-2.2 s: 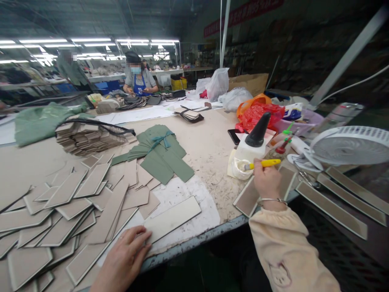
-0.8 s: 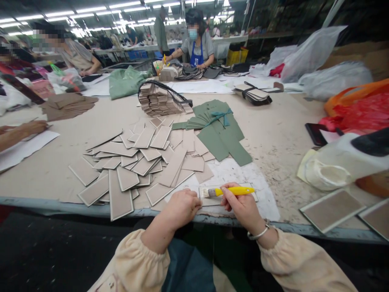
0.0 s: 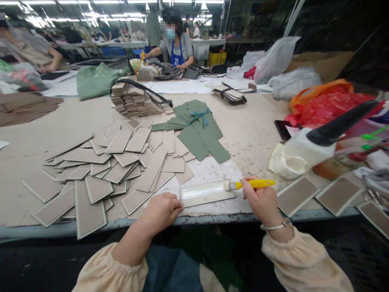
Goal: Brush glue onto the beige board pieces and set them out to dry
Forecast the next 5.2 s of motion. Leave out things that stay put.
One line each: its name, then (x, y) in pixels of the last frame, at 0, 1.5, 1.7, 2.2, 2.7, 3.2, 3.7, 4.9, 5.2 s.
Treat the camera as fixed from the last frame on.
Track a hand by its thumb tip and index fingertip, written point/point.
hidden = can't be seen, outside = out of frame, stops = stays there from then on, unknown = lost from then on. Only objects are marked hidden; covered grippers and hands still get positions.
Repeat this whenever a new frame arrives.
yellow-handled glue brush: (249, 184) (252, 185) (252, 184) (234, 184) (213, 188) (233, 181) (204, 188) (220, 192) (256, 179)
right hand: (242, 180)/(241, 184) (245, 182)/(245, 192) (242, 180)/(241, 184) (227, 181)/(226, 185) (211, 185)/(209, 187) (228, 179)/(226, 183) (202, 185)/(200, 187) (217, 189)/(215, 191) (247, 176)/(246, 179)

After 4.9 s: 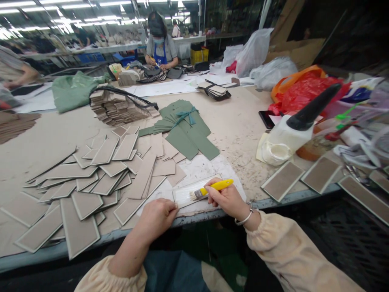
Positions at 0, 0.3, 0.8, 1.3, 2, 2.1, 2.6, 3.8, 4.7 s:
yellow-handled glue brush: (211, 188) (244, 171) (237, 171) (252, 167) (249, 169) (248, 169) (241, 172) (228, 177) (227, 180)
beige board piece: (142, 174) (142, 174) (142, 174) (142, 174) (141, 172) (141, 172) (141, 174) (197, 190) (196, 190)
left hand: (178, 208)/(177, 214) (178, 208)/(177, 215) (177, 209)/(176, 216) (170, 199)/(167, 202) (138, 186)/(129, 176) (137, 185)/(128, 176) (137, 184)/(128, 176) (171, 206)/(174, 209) (171, 207)/(174, 211)
right hand: (208, 186)/(207, 188) (235, 169)/(235, 172) (233, 169)/(233, 177) (243, 163)/(242, 167) (239, 166)/(237, 165) (239, 168)/(236, 161) (233, 174)/(228, 169) (214, 181)/(218, 181) (214, 182)/(218, 183)

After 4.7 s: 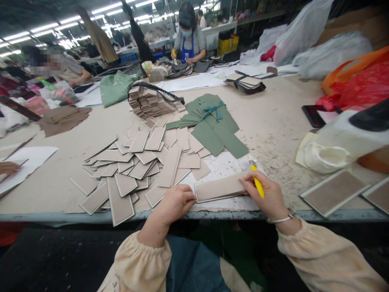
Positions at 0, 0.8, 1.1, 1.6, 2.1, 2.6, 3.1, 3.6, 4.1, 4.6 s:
right hand: (242, 181)/(245, 183) (242, 182)/(245, 183) (243, 182)/(245, 183) (244, 182)/(246, 183) (250, 182)/(249, 183) (250, 182)/(248, 182) (250, 183)/(247, 182) (249, 184)/(247, 184) (248, 185)/(249, 183) (238, 188)/(238, 182)

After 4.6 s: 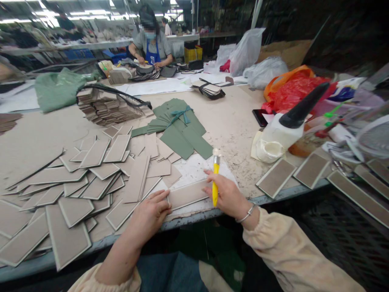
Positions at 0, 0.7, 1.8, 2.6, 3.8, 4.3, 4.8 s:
yellow-handled glue brush: (216, 179) (210, 192) (196, 190) (210, 183) (215, 178) (204, 182) (196, 195)
right hand: (206, 189)/(205, 183) (202, 207)/(204, 195) (191, 204)/(192, 193) (199, 196)/(205, 183) (211, 190)/(204, 183) (196, 202)/(190, 190) (186, 211)/(182, 195)

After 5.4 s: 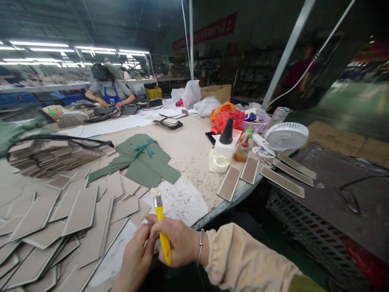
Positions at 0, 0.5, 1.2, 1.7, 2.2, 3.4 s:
yellow-handled glue brush: (162, 228) (162, 226) (166, 225) (176, 213) (177, 210) (179, 175)
left hand: (155, 231)/(156, 236) (157, 235)/(162, 234) (153, 236)/(158, 237) (155, 231)/(158, 224) (160, 234)/(162, 230) (166, 234)/(167, 231)
right hand: (161, 250)/(149, 239) (163, 252)/(151, 237) (165, 250)/(155, 240) (168, 227)/(169, 224) (167, 225)/(167, 222) (179, 180)/(175, 180)

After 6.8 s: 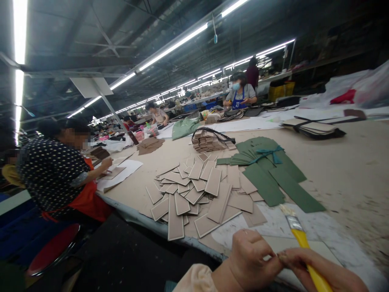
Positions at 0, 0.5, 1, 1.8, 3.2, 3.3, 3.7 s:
yellow-handled glue brush: hidden hidden hidden hidden hidden outside (350, 257)
left hand: (282, 257)/(274, 261) (273, 240)/(268, 247) (260, 235)/(256, 242) (254, 249)/(262, 255) (251, 241)/(256, 248) (250, 242)/(256, 249) (251, 244)/(255, 252)

